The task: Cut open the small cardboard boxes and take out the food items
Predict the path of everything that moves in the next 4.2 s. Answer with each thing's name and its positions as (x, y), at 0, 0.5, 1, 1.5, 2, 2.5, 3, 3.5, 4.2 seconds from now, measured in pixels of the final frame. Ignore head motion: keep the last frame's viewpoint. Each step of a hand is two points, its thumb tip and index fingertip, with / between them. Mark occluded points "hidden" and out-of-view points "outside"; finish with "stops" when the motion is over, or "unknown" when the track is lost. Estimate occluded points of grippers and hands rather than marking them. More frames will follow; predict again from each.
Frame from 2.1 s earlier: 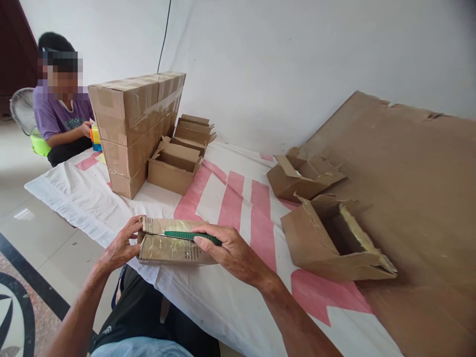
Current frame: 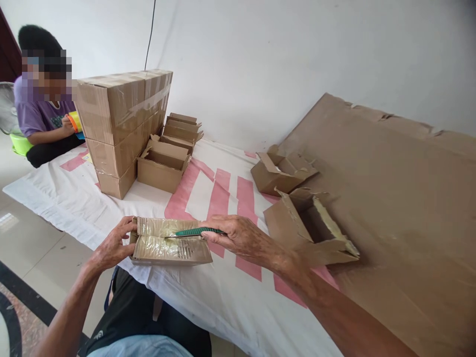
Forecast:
green utility knife: (197, 232) (221, 239) (254, 246) (240, 288) stops
left hand: (138, 245)/(147, 234) (138, 246)/(147, 235) (138, 245)/(149, 229) (145, 251)/(145, 215) (146, 258)/(144, 210) (147, 256)/(144, 209) (141, 261)/(146, 213) (142, 254)/(145, 209) (142, 255)/(146, 210)
right hand: (204, 230)/(194, 234) (225, 236)/(219, 241) (262, 256)/(256, 250) (230, 270)/(227, 261) (186, 248)/(187, 211) (183, 239)/(180, 213) (196, 228)/(185, 212) (212, 228)/(200, 215) (189, 240)/(192, 244)

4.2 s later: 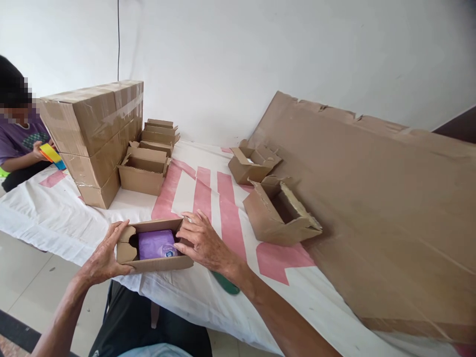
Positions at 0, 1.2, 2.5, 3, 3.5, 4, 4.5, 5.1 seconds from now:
small cardboard box: (155, 248) (157, 250) (153, 253) (152, 254) (159, 254) (172, 260) (199, 279) (199, 279)
purple packet: (156, 244) (156, 244) (152, 246) (153, 246) (166, 242) (184, 222) (169, 220) (163, 238)
left hand: (131, 264)/(131, 218) (134, 267)/(133, 220) (136, 269)/(136, 220) (134, 269)/(137, 220) (135, 269)/(137, 219) (141, 262)/(132, 214) (144, 236)/(140, 201) (153, 227)/(144, 195)
right hand: (175, 243)/(177, 246) (173, 243)/(171, 244) (156, 242)/(164, 237) (159, 246)/(167, 235) (177, 239)/(183, 225) (202, 220)/(203, 208) (188, 215)/(186, 207) (173, 218)/(168, 199)

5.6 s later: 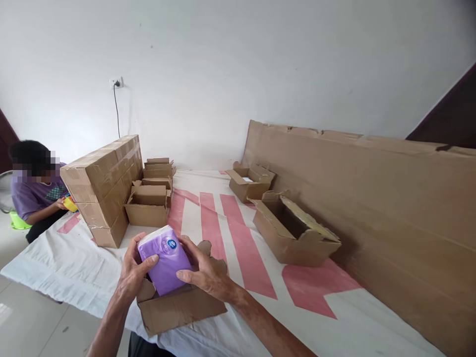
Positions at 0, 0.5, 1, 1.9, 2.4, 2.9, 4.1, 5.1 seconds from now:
purple packet: (164, 260) (168, 258) (164, 241) (165, 237) (163, 230) (161, 225) (165, 221) (222, 250)
left hand: (157, 253)/(148, 237) (157, 257)/(150, 247) (154, 248)/(147, 246) (155, 251)/(152, 235) (155, 247)/(151, 225) (155, 240)/(152, 219) (155, 235)/(153, 214) (204, 269)/(186, 212)
right hand: (177, 274)/(169, 239) (178, 258)/(174, 234) (180, 238)/(177, 227) (177, 238)/(177, 218) (173, 231)/(173, 212) (168, 228)/(166, 210) (173, 227)/(175, 200) (225, 265)/(225, 227)

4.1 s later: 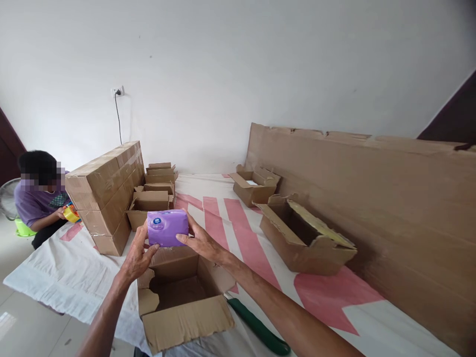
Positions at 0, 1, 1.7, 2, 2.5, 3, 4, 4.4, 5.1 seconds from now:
purple packet: (167, 228) (227, 260) (147, 209) (152, 228) (152, 230) (153, 229) (154, 225) stops
left hand: (158, 243)/(155, 221) (209, 281)/(188, 220) (146, 221)/(131, 202) (150, 236)/(142, 219) (151, 235)/(143, 221) (151, 233)/(145, 219) (147, 228)/(146, 214) (148, 233)/(148, 224) (167, 325)/(167, 314)
right hand: (175, 234)/(178, 207) (231, 276)/(230, 234) (225, 258)/(220, 260) (219, 266)/(216, 273) (219, 265)/(219, 275) (219, 265)/(219, 275) (219, 269)/(218, 276) (222, 279)/(219, 277) (223, 279)/(221, 281)

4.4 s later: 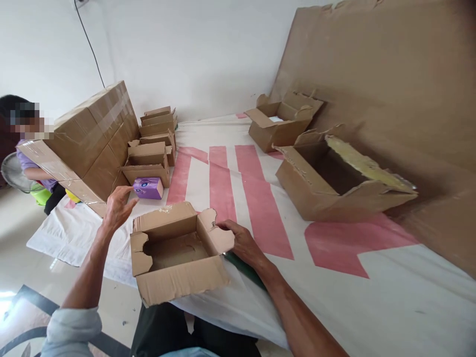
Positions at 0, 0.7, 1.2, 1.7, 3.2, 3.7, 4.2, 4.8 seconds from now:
small cardboard box: (177, 252) (179, 252) (152, 242) (154, 243) (179, 251) (204, 245) (202, 244) (191, 248)
left hand: (137, 199)/(137, 190) (158, 282)/(157, 273) (120, 266)/(125, 260) (122, 266)/(125, 262) (145, 275)/(133, 246) (173, 294)/(139, 238) (184, 300)/(146, 242) (165, 299)/(141, 243)
right hand: (217, 233)/(215, 230) (218, 233)/(217, 234) (218, 230)/(216, 232) (210, 233)/(204, 222) (202, 256)/(203, 231) (227, 257)/(225, 254) (224, 254)/(220, 248) (219, 269)/(196, 254)

